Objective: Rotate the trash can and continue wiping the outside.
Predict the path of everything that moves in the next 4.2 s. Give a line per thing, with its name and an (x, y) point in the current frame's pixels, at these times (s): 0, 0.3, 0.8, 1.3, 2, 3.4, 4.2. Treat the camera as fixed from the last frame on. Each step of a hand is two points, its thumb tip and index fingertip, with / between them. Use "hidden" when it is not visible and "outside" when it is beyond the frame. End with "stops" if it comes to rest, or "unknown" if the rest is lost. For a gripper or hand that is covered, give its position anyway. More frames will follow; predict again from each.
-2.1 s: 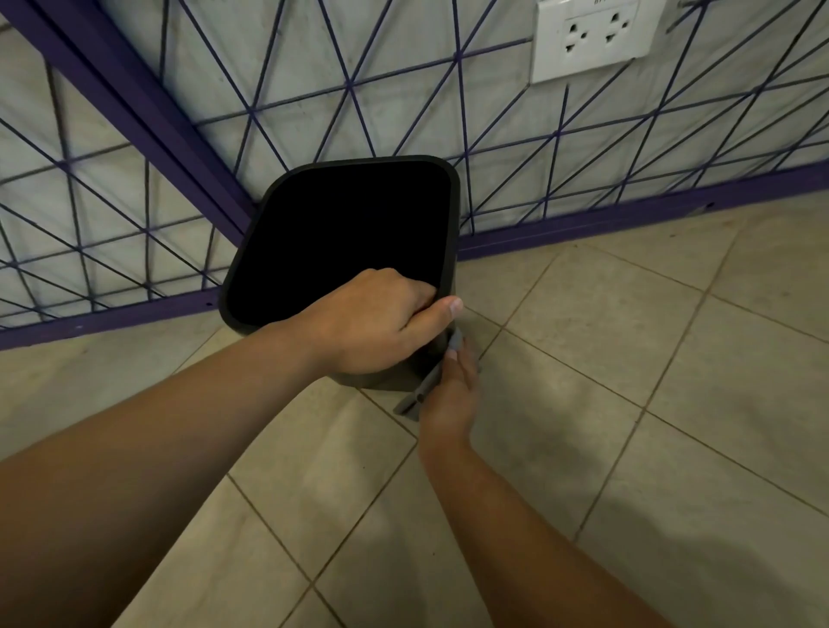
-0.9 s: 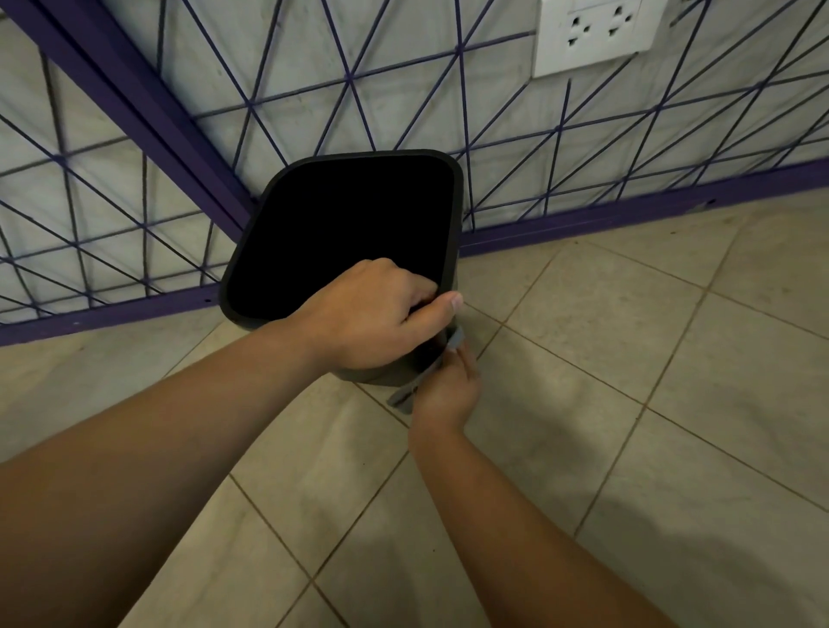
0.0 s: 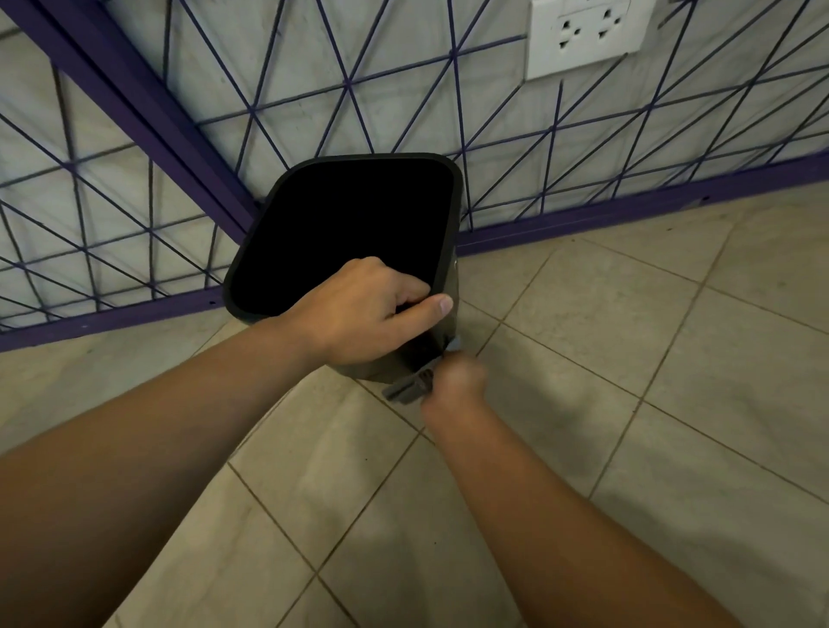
black plastic trash can: (355, 255) (356, 261) (369, 277) (370, 270) (369, 267) (363, 268) (359, 267)
gray-blue cleaning cloth: (421, 378) (432, 382) (486, 373) (457, 345) (470, 321) (476, 298) (473, 314)
left hand: (451, 296)/(389, 323) (451, 305)/(393, 334) (453, 348)/(437, 322) (453, 315)/(451, 312) (458, 318)/(456, 326) (456, 313)/(454, 336) (457, 311)/(451, 338)
right hand: (456, 350)/(419, 347) (446, 379)/(446, 337) (457, 387)/(483, 350) (472, 326)/(448, 314) (468, 322)/(472, 304) (470, 300)/(449, 296) (465, 329)/(447, 312)

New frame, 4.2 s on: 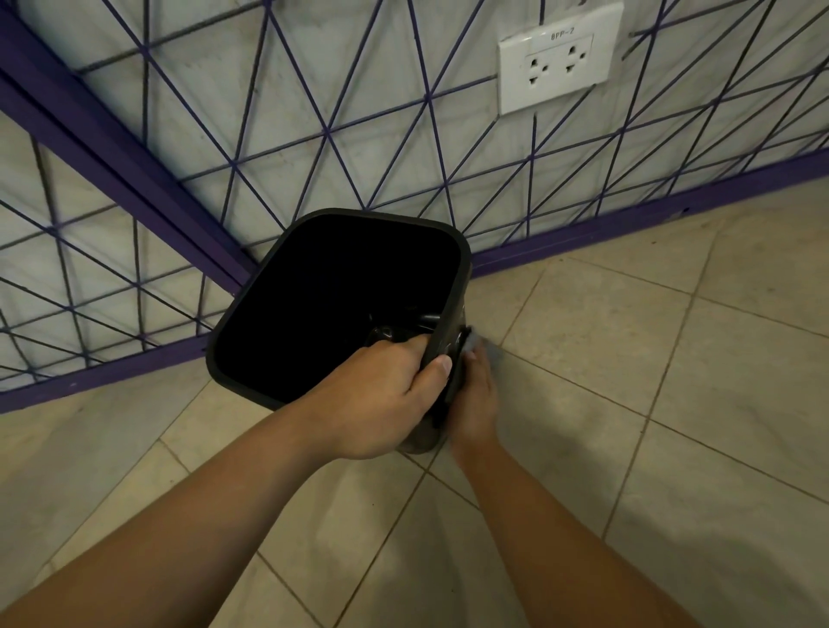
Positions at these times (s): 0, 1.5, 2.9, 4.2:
gray-blue cleaning cloth: (470, 344) (465, 362) (466, 352) (490, 319)
right hand: (464, 361)/(444, 344) (454, 378)/(453, 363) (461, 368)/(450, 356) (462, 319)/(467, 288)

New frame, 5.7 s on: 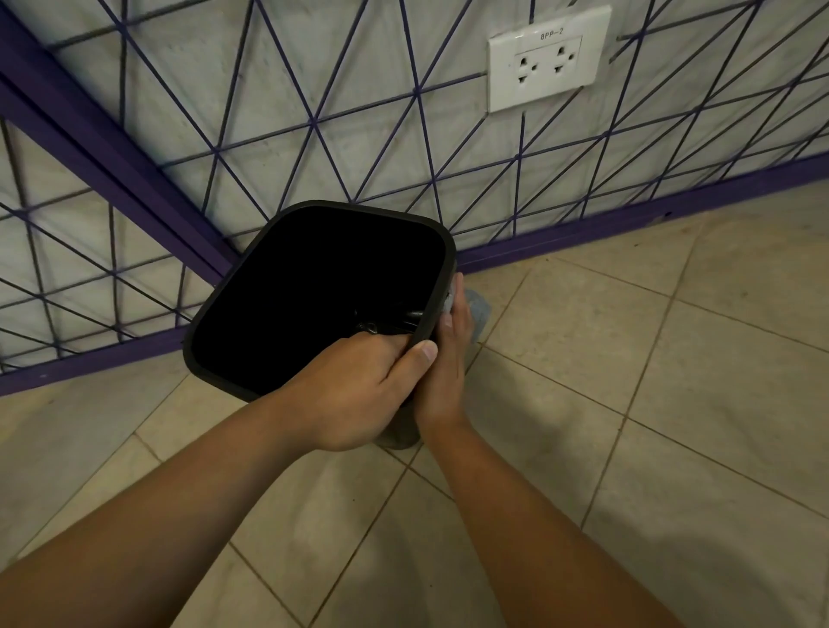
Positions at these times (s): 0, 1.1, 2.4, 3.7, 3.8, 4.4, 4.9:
black plastic trash can: (333, 309) (332, 313) (333, 310) (333, 312) (334, 312) (348, 319) (332, 331)
gray-blue cleaning cloth: (474, 312) (471, 343) (468, 334) (464, 388) (470, 338) (484, 371) (499, 391)
left hand: (434, 340)/(442, 373) (432, 335)/(438, 377) (433, 345)/(410, 382) (435, 334)/(410, 376) (434, 336)/(405, 378) (411, 399)/(412, 398) (258, 438)/(328, 379)
right hand: (448, 314)/(454, 278) (447, 319)/(442, 301) (444, 325)/(441, 303) (448, 393)/(429, 384) (465, 347)/(445, 336) (489, 352)/(461, 371) (483, 368)/(478, 361)

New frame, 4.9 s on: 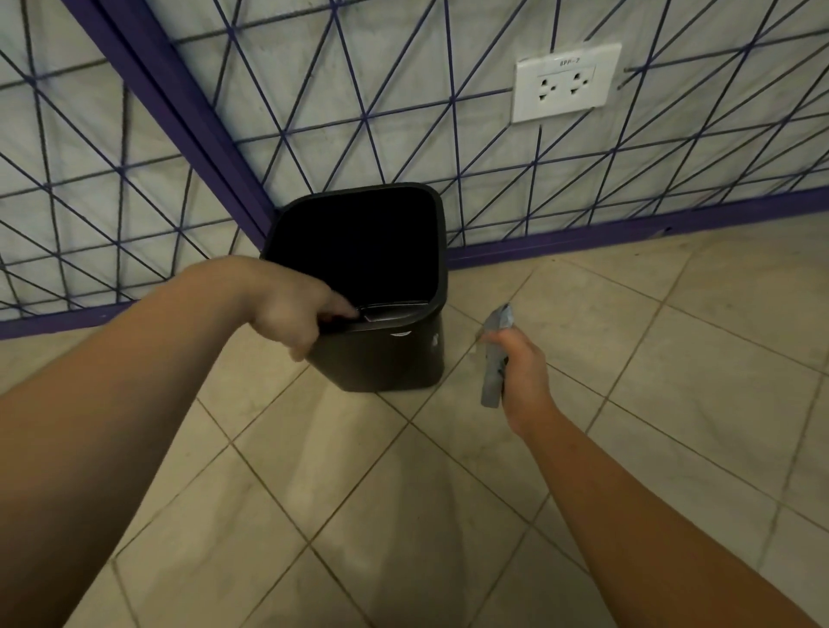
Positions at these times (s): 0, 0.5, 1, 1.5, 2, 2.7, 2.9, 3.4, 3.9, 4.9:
black plastic trash can: (363, 285) (356, 272) (346, 282) (345, 281) stops
gray-blue cleaning cloth: (495, 355) (489, 361) (434, 355) (433, 349) (461, 342) (438, 351) (430, 352) (439, 368) (432, 372) (431, 369)
left hand: (297, 357)/(354, 326) (442, 304)/(424, 324) (455, 291)/(419, 333) (453, 291)/(412, 335) (451, 292)/(411, 336) (451, 291)/(413, 335) (452, 291)/(413, 336) (449, 308)/(403, 329) (450, 306)/(404, 329) (457, 305)/(403, 333)
right hand: (483, 331)/(479, 330) (500, 339)/(485, 341) (443, 342)/(446, 325) (441, 339)/(441, 322) (435, 337)/(442, 324) (439, 349)/(448, 329) (426, 353)/(443, 330) (440, 369)/(437, 352) (434, 375)/(436, 357) (438, 366)/(437, 350)

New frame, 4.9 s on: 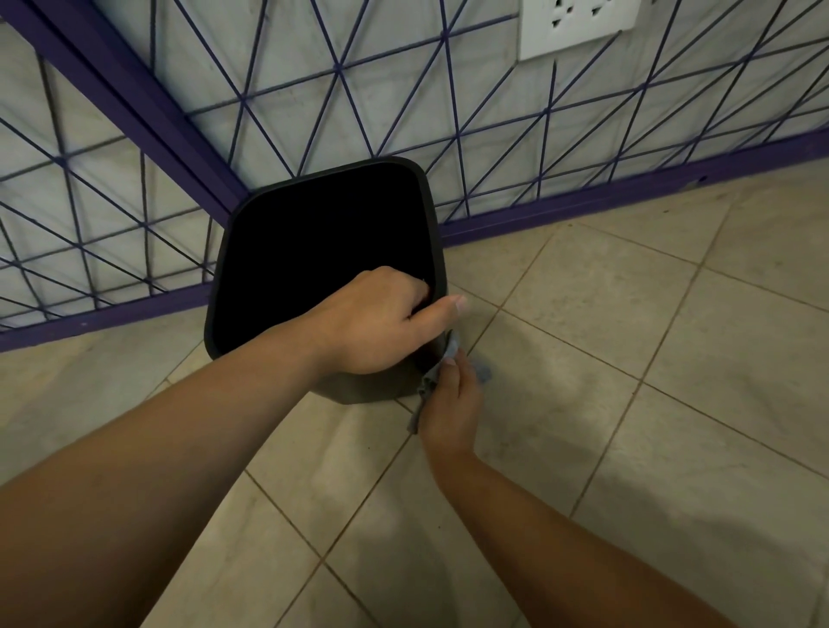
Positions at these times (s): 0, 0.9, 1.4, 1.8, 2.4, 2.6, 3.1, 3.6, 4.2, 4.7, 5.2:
black plastic trash can: (330, 269) (329, 269) (349, 263) (351, 255) (349, 257) stops
gray-blue cleaning cloth: (442, 363) (450, 352) (472, 372) (474, 283) (471, 280) (474, 267) (471, 294) (472, 288) (471, 295) (471, 297) (438, 341)
left hand: (469, 297)/(406, 333) (463, 303)/(408, 333) (434, 322)/(408, 343) (450, 291)/(420, 332) (438, 294)/(417, 343) (438, 295)/(411, 345) (433, 285)/(408, 348) (429, 287)/(402, 349) stops
right hand: (450, 360)/(446, 339) (451, 354)/(448, 331) (489, 365)/(473, 361) (444, 285)/(452, 243) (441, 298)/(450, 260) (445, 273)/(452, 244) (440, 304)/(455, 267) (432, 305)/(449, 265) (424, 321)/(443, 271) (429, 314)/(447, 268) (418, 358)/(439, 314)

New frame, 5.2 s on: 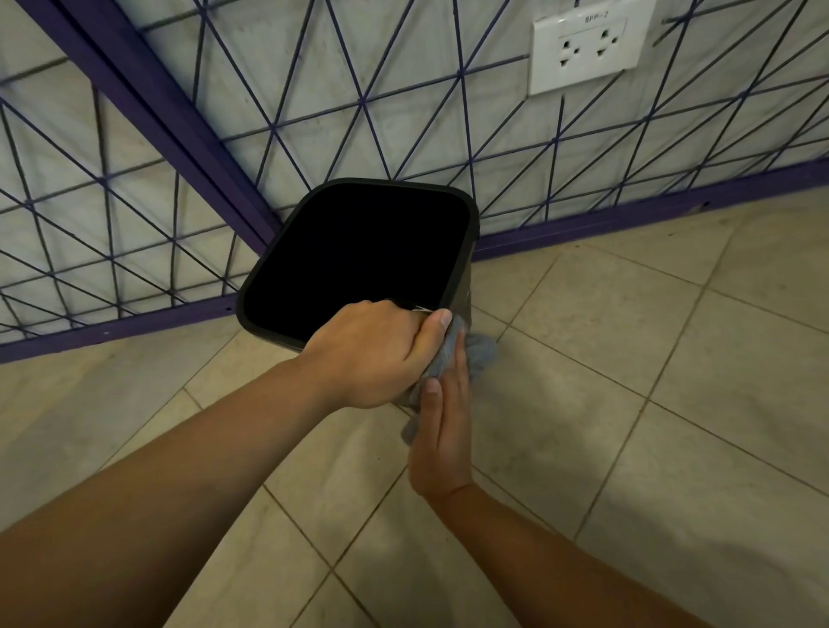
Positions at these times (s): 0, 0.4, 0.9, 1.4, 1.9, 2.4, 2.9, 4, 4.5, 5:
gray-blue cleaning cloth: (451, 355) (481, 386) (486, 359) (490, 344) (484, 359) (488, 363) (486, 363) (478, 360) (487, 353) (477, 364)
left hand: (447, 308)/(417, 362) (469, 308)/(438, 290) (462, 325)/(437, 350) (461, 320)/(434, 357) (462, 318)/(431, 358) (463, 309)/(437, 356) stops
right hand: (431, 371)/(451, 329) (484, 388)/(475, 382) (465, 343)/(478, 329) (471, 330)/(477, 313) (462, 343)/(463, 331) (474, 340)/(475, 328) (470, 348)/(473, 334) (456, 356)/(468, 337) (463, 344)/(468, 327) (463, 364)/(473, 345)

